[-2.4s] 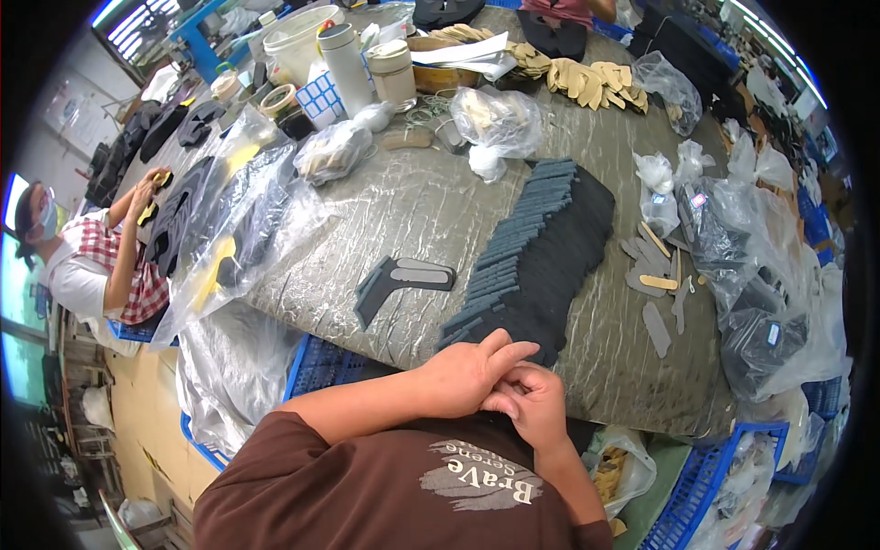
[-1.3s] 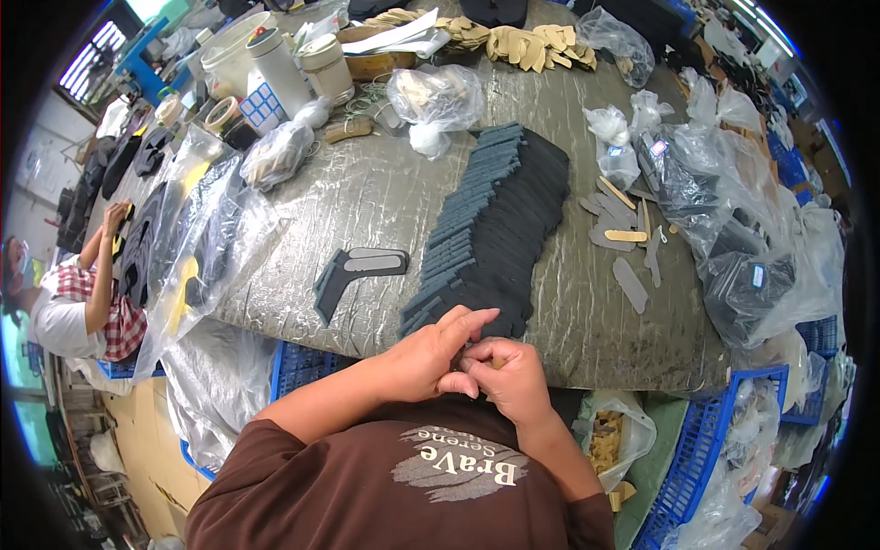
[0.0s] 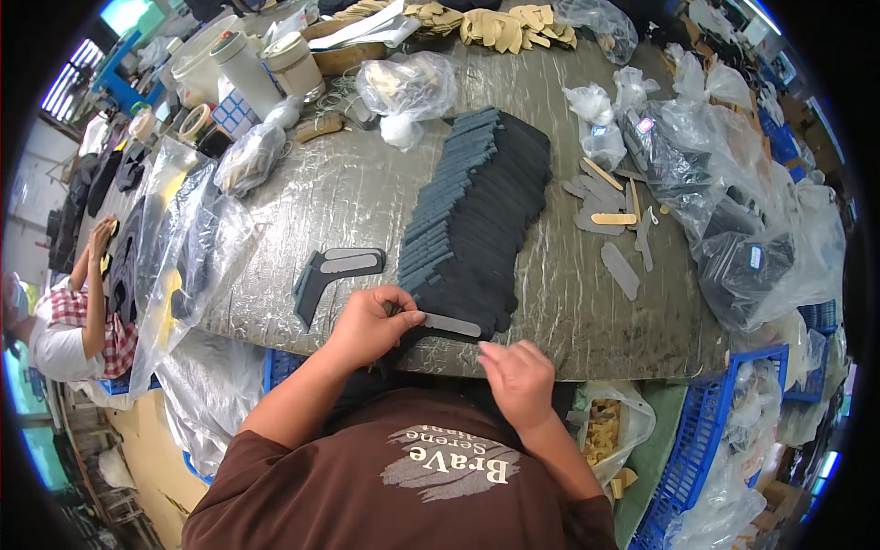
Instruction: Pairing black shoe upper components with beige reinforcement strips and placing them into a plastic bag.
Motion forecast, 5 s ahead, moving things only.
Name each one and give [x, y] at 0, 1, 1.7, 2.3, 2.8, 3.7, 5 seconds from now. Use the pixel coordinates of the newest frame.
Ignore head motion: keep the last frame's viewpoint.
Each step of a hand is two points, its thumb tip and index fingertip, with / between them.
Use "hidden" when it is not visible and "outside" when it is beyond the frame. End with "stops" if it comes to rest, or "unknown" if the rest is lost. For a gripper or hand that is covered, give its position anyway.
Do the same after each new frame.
grey reinforcement strip: [451, 324] [454, 327] [346, 257] stops
grey reinforcement strip: hidden hidden hidden hidden [457, 324] [460, 314] [351, 227]
black shoe upper piece: [421, 327] [427, 330] [310, 271] stops
black shoe upper piece: hidden hidden hidden [420, 302] [420, 302] [436, 316] [318, 232]
left hand: [419, 316]/[412, 319] [421, 323]/[414, 318] [446, 366]/[436, 288] [468, 373]/[471, 315] [427, 331]/[422, 324] [431, 308]/[424, 306] [349, 270]/[348, 252]
right hand: [489, 355]/[493, 349] [477, 357]/[479, 351] [443, 352]/[442, 343] [441, 356]/[444, 359] [519, 329]/[521, 328] [483, 349]/[483, 339] [473, 328]/[472, 311]

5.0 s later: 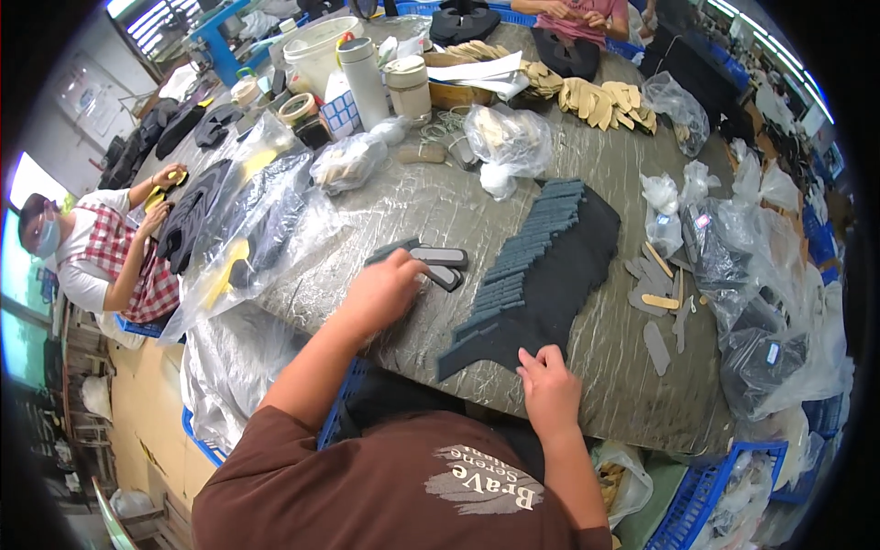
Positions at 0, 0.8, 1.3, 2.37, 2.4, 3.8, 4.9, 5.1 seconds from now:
grey reinforcement strip: hidden hidden hidden hidden hidden [505, 360] [506, 362] [474, 321]
black shoe upper piece: [484, 346] [484, 346] [484, 346] [484, 346] [484, 346] [484, 346] [488, 357] [441, 323]
bundle of reinforcement strips: hidden hidden hidden [455, 408] [457, 411] [462, 332] hidden hidden
left hand: [421, 292]/[425, 276] [517, 420]/[537, 363] [507, 432]/[534, 355] [464, 429]/[479, 392] [466, 431]/[483, 393] [477, 346]/[476, 344] [480, 347]/[476, 340] [439, 318]/[436, 309]
right hand: [520, 373]/[523, 357] [495, 394]/[492, 393] [492, 392]/[490, 394] [476, 417]/[471, 414] [477, 419]/[471, 416] [522, 402]/[522, 389] stops

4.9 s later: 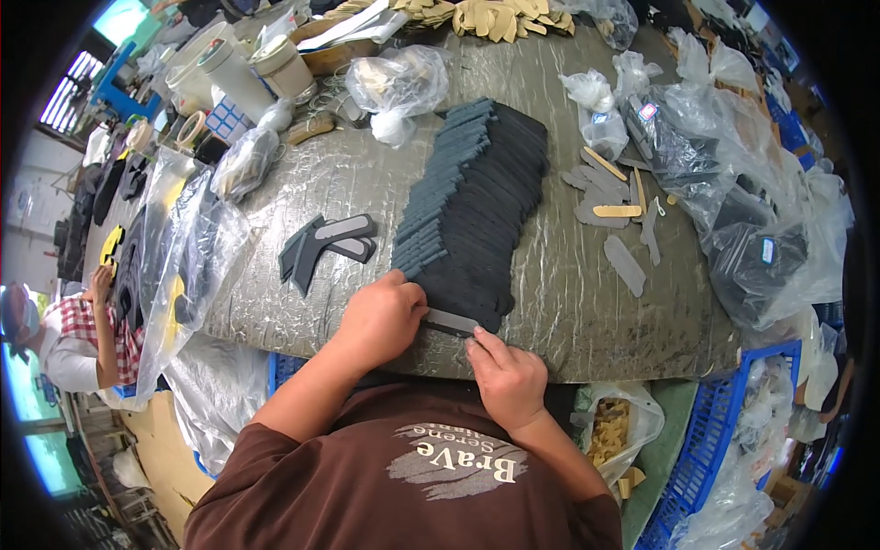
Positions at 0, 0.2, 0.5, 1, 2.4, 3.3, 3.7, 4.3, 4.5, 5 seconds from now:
grey reinforcement strip: [451, 322] [403, 286] [344, 254] [338, 253] [338, 253] [338, 253] hidden hidden hidden hidden
grey reinforcement strip: hidden hidden hidden hidden [465, 323] [451, 317] [336, 256] stops
grey reinforcement strip: hidden hidden hidden hidden hidden hidden hidden hidden [443, 370] [441, 312]
black shoe upper piece: [428, 322] [370, 298] [322, 260] [305, 265] [305, 265] [305, 265] hidden hidden hidden hidden
black shoe upper piece: hidden [428, 310] [428, 310] [428, 310] [428, 310] [425, 318] [301, 268] stops
left hand: [418, 312]/[412, 306] [368, 293]/[362, 285] [344, 266]/[323, 233] [468, 397]/[471, 314] [438, 310]/[430, 308] [412, 301]/[411, 297] [355, 283]/[338, 251] [470, 405]/[477, 324] [454, 357]/[460, 323] [407, 301]/[402, 303]
right hand: [476, 358]/[474, 347] [475, 360]/[476, 342] [477, 338]/[476, 321] [442, 360]/[441, 358] [482, 365]/[482, 350] [488, 356]/[487, 344] [470, 332]/[467, 318] [446, 364]/[442, 362] [458, 358]/[455, 356] [505, 349]/[510, 346]

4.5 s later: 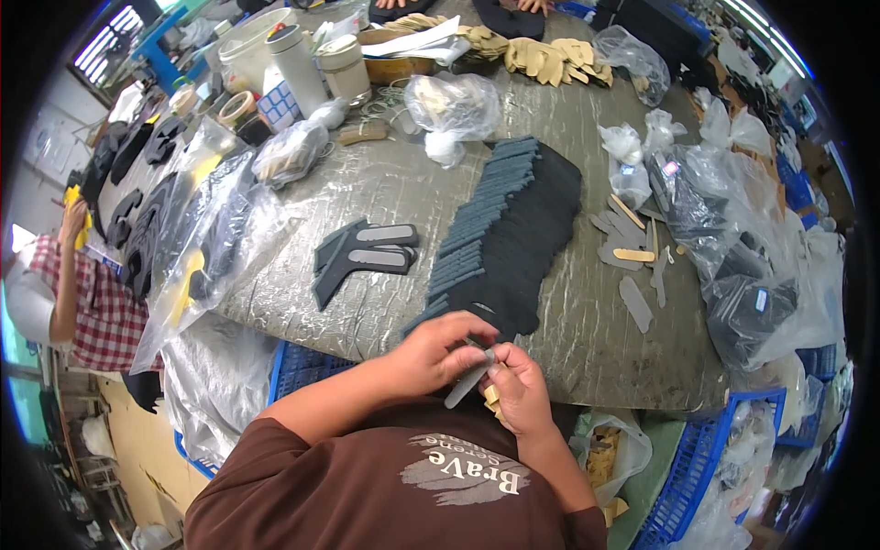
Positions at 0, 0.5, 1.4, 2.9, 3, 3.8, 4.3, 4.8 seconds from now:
grey reinforcement strip: [469, 379] [465, 327] [476, 336] [366, 242] stops
black shoe upper piece: [443, 311] [443, 311] [458, 330] [334, 255] stops
left hand: [482, 368]/[492, 337] [438, 312]/[432, 314] [454, 320]/[447, 315] [495, 400]/[503, 339] [489, 377]/[495, 338] [458, 311]/[452, 309] stops
right hand: [482, 371]/[480, 369] [523, 368]/[528, 366] [494, 373]/[496, 369] [465, 370]/[466, 368] [471, 369]/[473, 369] [500, 363]/[501, 350] [500, 364]/[500, 352] [498, 374]/[497, 362]

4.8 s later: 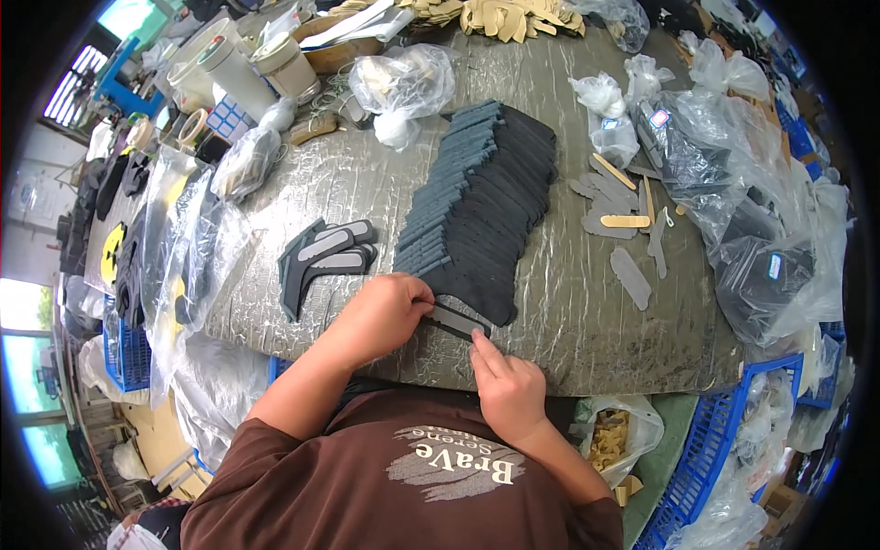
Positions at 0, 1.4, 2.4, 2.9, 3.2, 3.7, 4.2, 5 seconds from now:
grey reinforcement strip: [458, 322] [347, 234] hidden hidden hidden hidden hidden hidden
black shoe upper piece: [430, 318] [332, 242] [328, 241] [328, 241] hidden hidden hidden hidden
clear plastic bag of beige paper scraps: [619, 437] [619, 437] [619, 437] [619, 437] [613, 492] [625, 504] [618, 505] [618, 476]
left hand: [426, 307]/[424, 300] [331, 260]/[326, 242] [390, 330]/[389, 290] [574, 431]/[595, 416] [602, 406]/[622, 381] [616, 383]/[610, 374] [606, 372]/[601, 363] [596, 364]/[597, 351]
right hand: [481, 366]/[479, 352] [598, 454]/[602, 448] [522, 383]/[545, 374] [610, 487]/[608, 490] [563, 501]/[586, 498] [642, 549]/[638, 549] [648, 544]/[650, 545] [707, 445]/[707, 438]

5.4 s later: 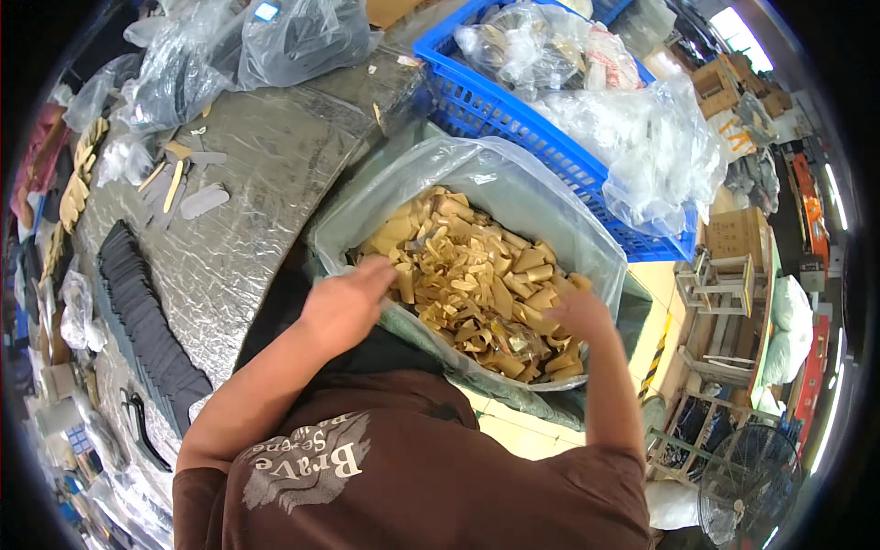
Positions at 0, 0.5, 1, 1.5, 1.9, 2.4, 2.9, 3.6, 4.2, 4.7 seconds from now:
grey reinforcement strip: hidden hidden hidden hidden hidden hidden hidden [214, 408] [216, 404] [188, 403]
bundle of reinforcement strips: hidden hidden hidden hidden [409, 314] [401, 308] [257, 377] [213, 415] [193, 421] [187, 444]
clear plastic bag of beige paper scraps: [470, 272] [477, 278] [483, 277] [481, 277] [476, 280] [467, 274] [416, 272] stops
left hand: [374, 305]/[382, 272] [387, 337]/[388, 335] [395, 321]/[396, 312] [381, 329]/[382, 330] [379, 337]/[382, 337] [381, 339]/[381, 336] [265, 381]/[275, 332] [229, 421]/[192, 388] [194, 417]/[189, 392] [192, 430]/[194, 431]
right hand: [548, 312]/[562, 303] [623, 339]/[624, 339] [533, 385]/[531, 376] [566, 390]/[576, 385] [498, 323]/[506, 293] [502, 337]/[506, 325] [372, 294]/[365, 290] [220, 405]/[222, 405] [207, 386]/[203, 390] [207, 354]/[198, 352]

